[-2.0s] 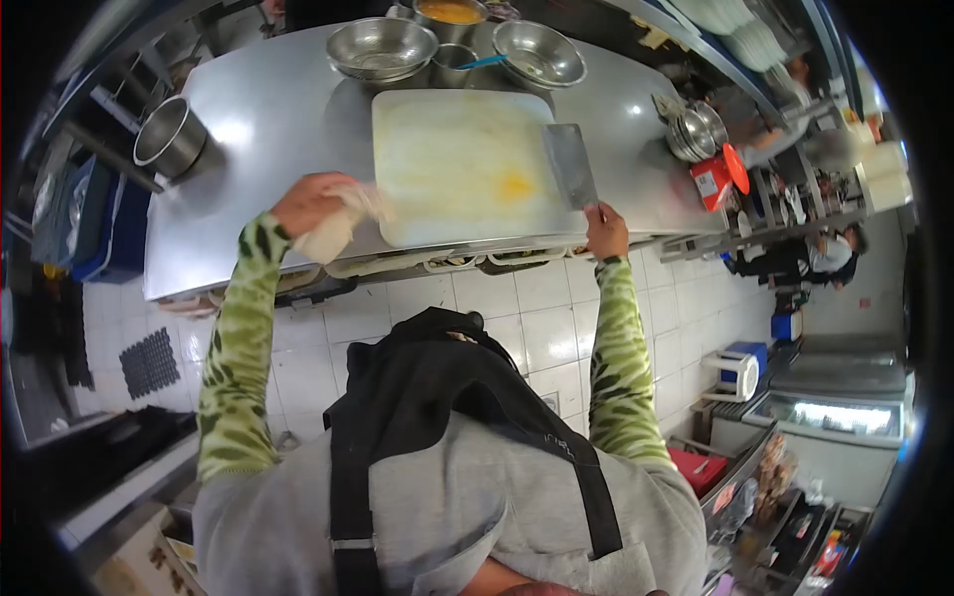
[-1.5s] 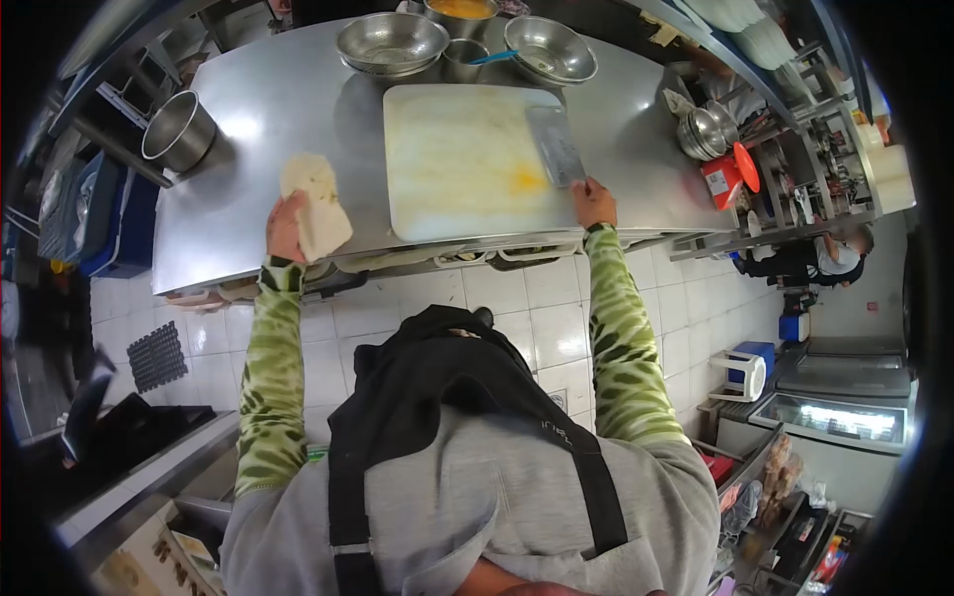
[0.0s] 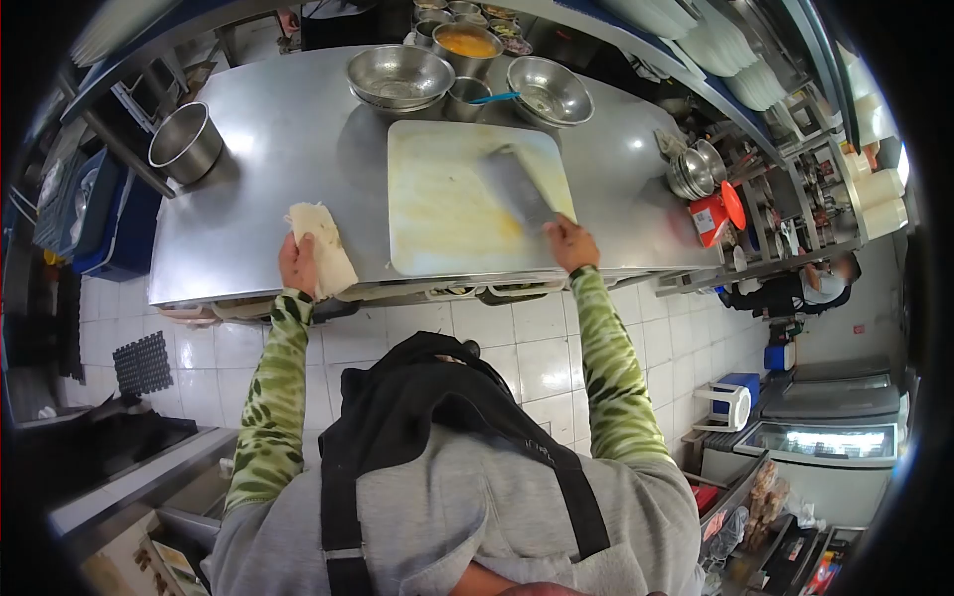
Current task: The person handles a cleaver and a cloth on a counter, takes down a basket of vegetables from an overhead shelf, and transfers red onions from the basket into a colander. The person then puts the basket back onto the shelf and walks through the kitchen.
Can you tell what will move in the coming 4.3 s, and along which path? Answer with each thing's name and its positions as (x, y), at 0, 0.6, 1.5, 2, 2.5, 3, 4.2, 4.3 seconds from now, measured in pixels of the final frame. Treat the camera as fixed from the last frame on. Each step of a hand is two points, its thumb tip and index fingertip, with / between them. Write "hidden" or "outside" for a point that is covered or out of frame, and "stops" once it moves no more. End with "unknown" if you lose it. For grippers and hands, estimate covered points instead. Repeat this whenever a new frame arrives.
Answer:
cleaver with wooden handle: (520, 186) (497, 186) (486, 187) (552, 200) (498, 230) (534, 260) (519, 257) (518, 265)
right hand: (550, 225)/(557, 219) (528, 222)/(535, 218) (521, 220)/(529, 217) (562, 236)/(571, 233) (528, 276)/(539, 261) (565, 302)/(572, 292) (545, 303)/(557, 296) (540, 304)/(543, 309)

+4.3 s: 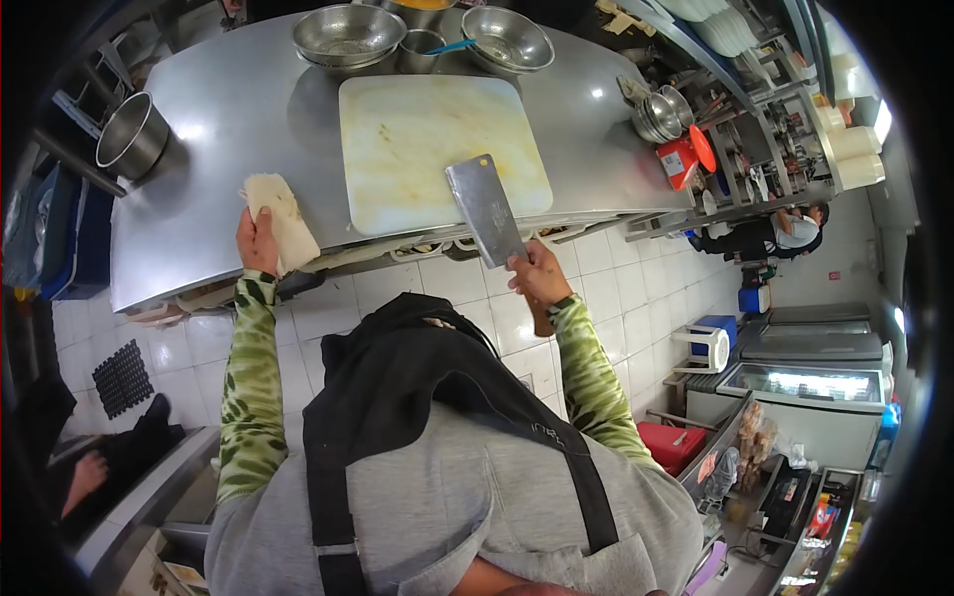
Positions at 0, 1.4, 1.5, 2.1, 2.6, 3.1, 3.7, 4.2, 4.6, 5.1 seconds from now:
cleaver with wooden handle: (486, 213) (538, 200) (534, 200) (527, 205) (498, 212) (470, 134) (432, 91) (445, 140) (450, 138) (454, 122)
beige cloth: (283, 221) (284, 221) (283, 221) (283, 220) (284, 221) (282, 241) (359, 272) (395, 249) (409, 237) (405, 225)
left hand: (264, 210)/(269, 202) (263, 208)/(266, 201) (263, 210)/(268, 202) (262, 209)/(267, 203) (266, 211)/(270, 205) (261, 232)/(266, 220) (350, 273)/(329, 262) (384, 248)/(357, 246) (395, 232)/(366, 229) (411, 213)/(378, 216)
right hand: (513, 252)/(517, 257) (549, 230)/(553, 242) (545, 229)/(551, 241) (538, 234)/(543, 247) (511, 246)/(519, 255) (489, 152)/(514, 154) (463, 98)/(473, 98) (479, 136)/(481, 130) (484, 137)/(487, 129) (480, 140)/(485, 138)

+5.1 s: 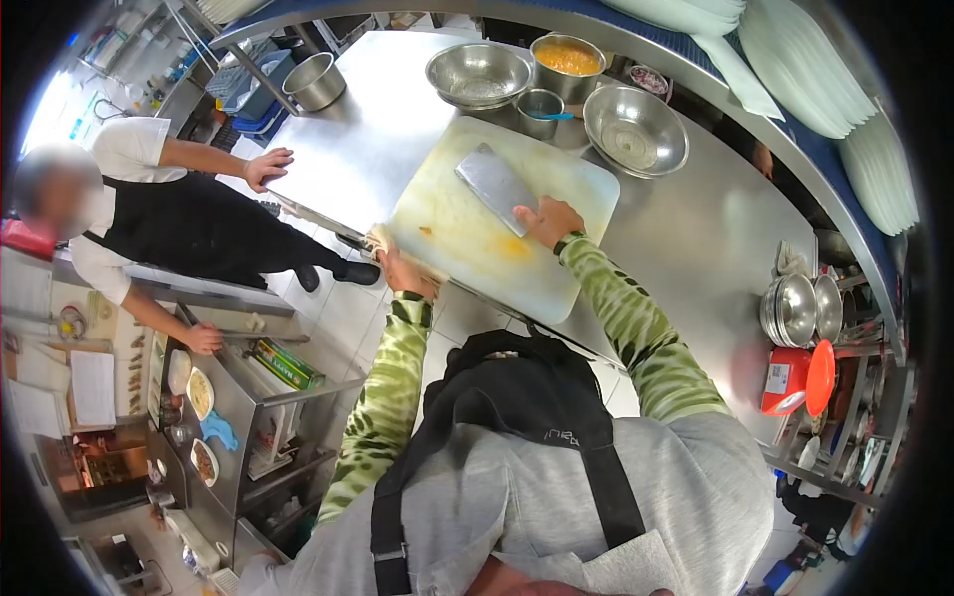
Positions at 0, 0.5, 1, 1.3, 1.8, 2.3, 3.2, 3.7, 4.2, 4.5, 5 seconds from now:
cleaver with wooden handle: (498, 189) (489, 191) (479, 208) (503, 189) (493, 181) (456, 205) (472, 223) (557, 205) (504, 243) (511, 233) (482, 263)
beige cloth: (394, 250) (411, 251) (401, 259) (402, 258) (405, 257) (392, 248) (379, 262) (445, 311) (448, 286) (448, 286) (405, 308)
left hand: (392, 242)/(387, 233) (398, 246)/(391, 237) (396, 254)/(383, 239) (391, 249)/(387, 244) (387, 246)/(390, 236) (375, 233)/(381, 223) (363, 252)/(363, 237) (430, 306)/(427, 286) (433, 280)/(425, 262) (427, 280)/(423, 263) (377, 310)/(389, 285)
right hand: (509, 216)/(534, 220) (509, 210)/(532, 217) (504, 232)/(528, 229) (517, 211)/(540, 213) (505, 205)/(530, 212) (476, 228)/(502, 225) (503, 249)/(528, 252) (578, 227)/(599, 229) (533, 269)/(559, 264) (534, 258)/(559, 256) (517, 289)/(546, 295)

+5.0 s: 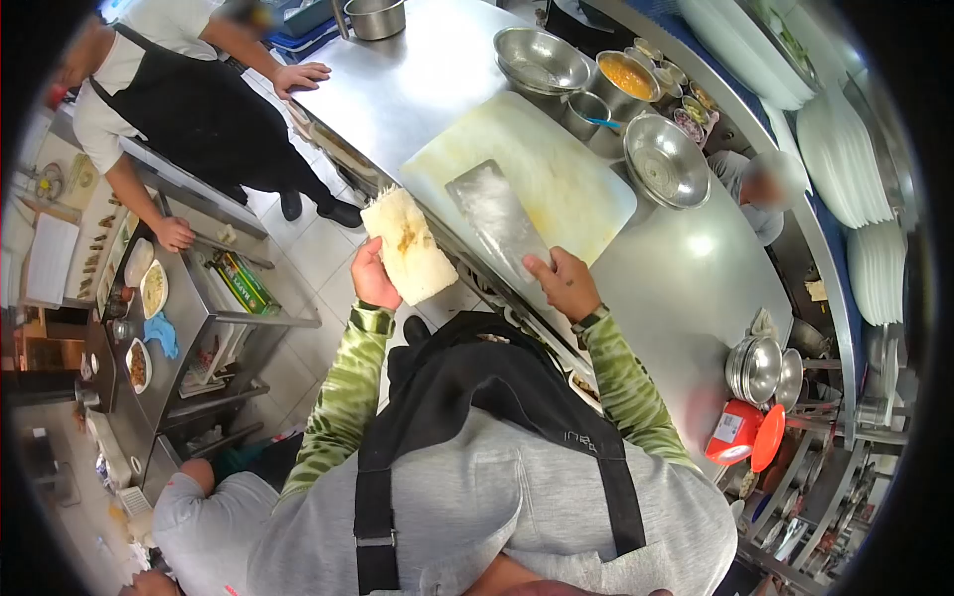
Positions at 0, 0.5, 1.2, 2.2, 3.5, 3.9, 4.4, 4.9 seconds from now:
cleaver with wooden handle: (501, 225) (480, 221) (476, 211) (470, 209) (534, 187) stops
beige cloth: (408, 246) (436, 199) (411, 206) (436, 226) (438, 167) (389, 159) (408, 138) (374, 146)
left hand: (380, 239)/(399, 219) (429, 232)/(432, 198) (398, 230)/(403, 204) (427, 206)/(437, 177) (422, 161)/(440, 148) (387, 136)/(414, 134) (371, 148)/(391, 147) (360, 130)/(382, 132)
right hand: (528, 260)/(551, 276) (502, 258)/(522, 258) (507, 247)/(528, 252) (501, 246)/(505, 264) (441, 210)/(450, 191) (406, 146)/(410, 142) (436, 97)/(440, 86) (364, 142)/(387, 120)

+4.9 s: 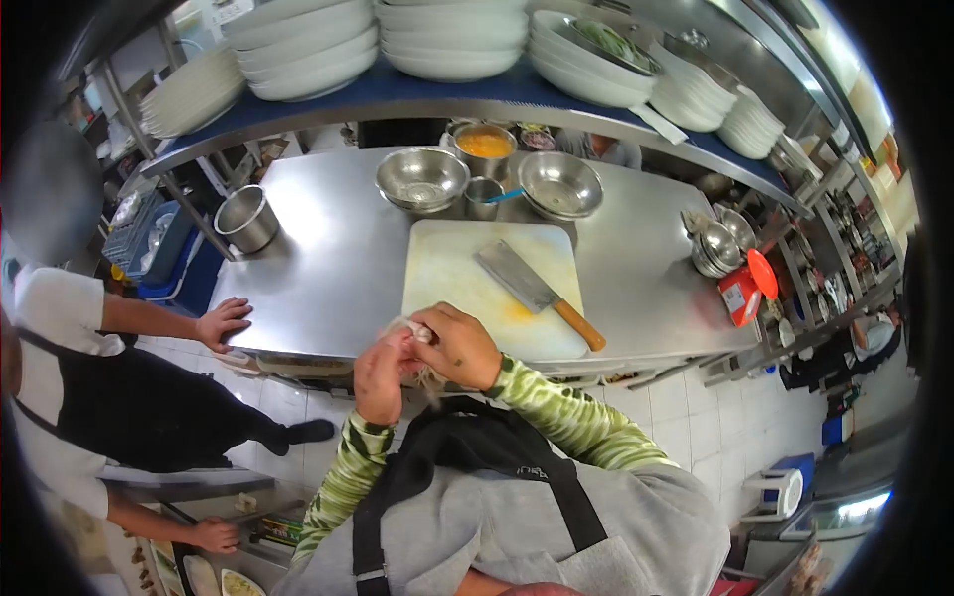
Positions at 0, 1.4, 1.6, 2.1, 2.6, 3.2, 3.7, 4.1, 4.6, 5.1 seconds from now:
beige cloth: (420, 346) (397, 365) (389, 356) (402, 355) (370, 337) (451, 318) (372, 326) (354, 302) (369, 286) (369, 286)
left hand: (397, 341)/(408, 330) (363, 357)/(375, 353) (390, 366)/(392, 353) (387, 364)/(388, 348) (270, 334)/(272, 334) (388, 407)/(387, 394) (327, 323)/(326, 311) (292, 276)/(293, 273) (312, 354)/(310, 346) (422, 325)/(421, 311)
right hand: (414, 349)/(416, 318) (387, 341)/(380, 336) (389, 345)/(383, 338) (397, 354)/(384, 335) (439, 312)/(430, 294) (432, 253)/(422, 242) (401, 361)/(395, 337) (385, 278)/(374, 262) (584, 94)/(581, 82) unknown

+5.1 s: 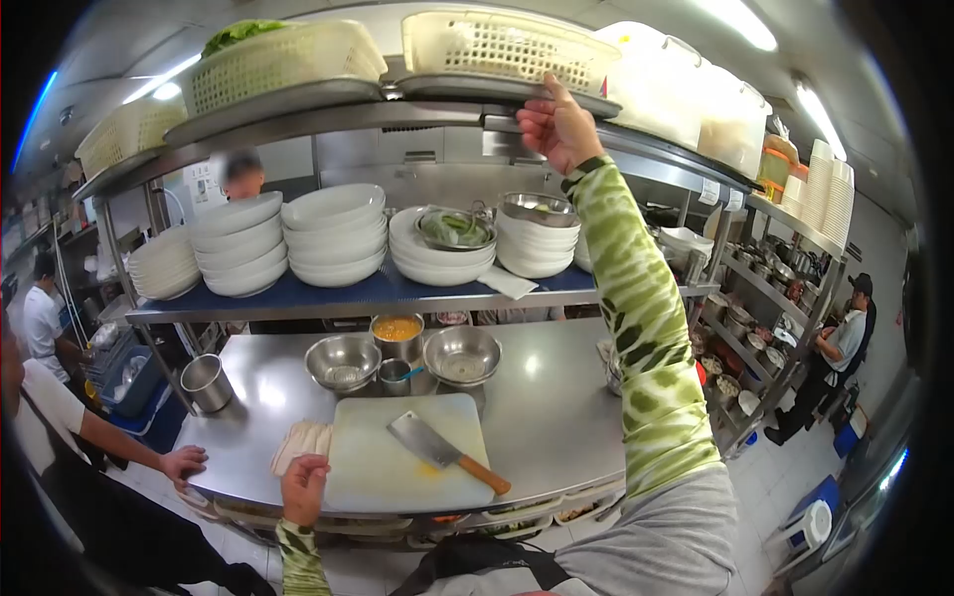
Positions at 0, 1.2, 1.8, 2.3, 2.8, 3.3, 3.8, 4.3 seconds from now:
cream plastic vegetable basket with metal tray: (507, 57) (512, 52) (812, 195) (776, 470) (653, 510) (612, 496) (581, 454) (607, 446)
steel colander: hidden hidden hidden hidden (675, 521) (629, 502) (611, 449) (614, 447)
clear plastic bag with green vegetable: hidden hidden hidden hidden (686, 582) (645, 547) (620, 490) hidden
left hand: (319, 471)/(319, 461) (406, 207)/(418, 190) (613, 150)/(578, 75) (666, 475)/(684, 453) (581, 544)/(589, 521) (569, 529)/(569, 516) (576, 501)/(579, 497) (600, 427)/(575, 416)
right hand: (550, 75)/(529, 105) (558, 63)/(538, 69) (852, 185)/(803, 155) (841, 492)/(835, 482) (714, 564)/(705, 550) (676, 528)/(663, 522) (639, 493)/(630, 493) (634, 456)/(638, 450)

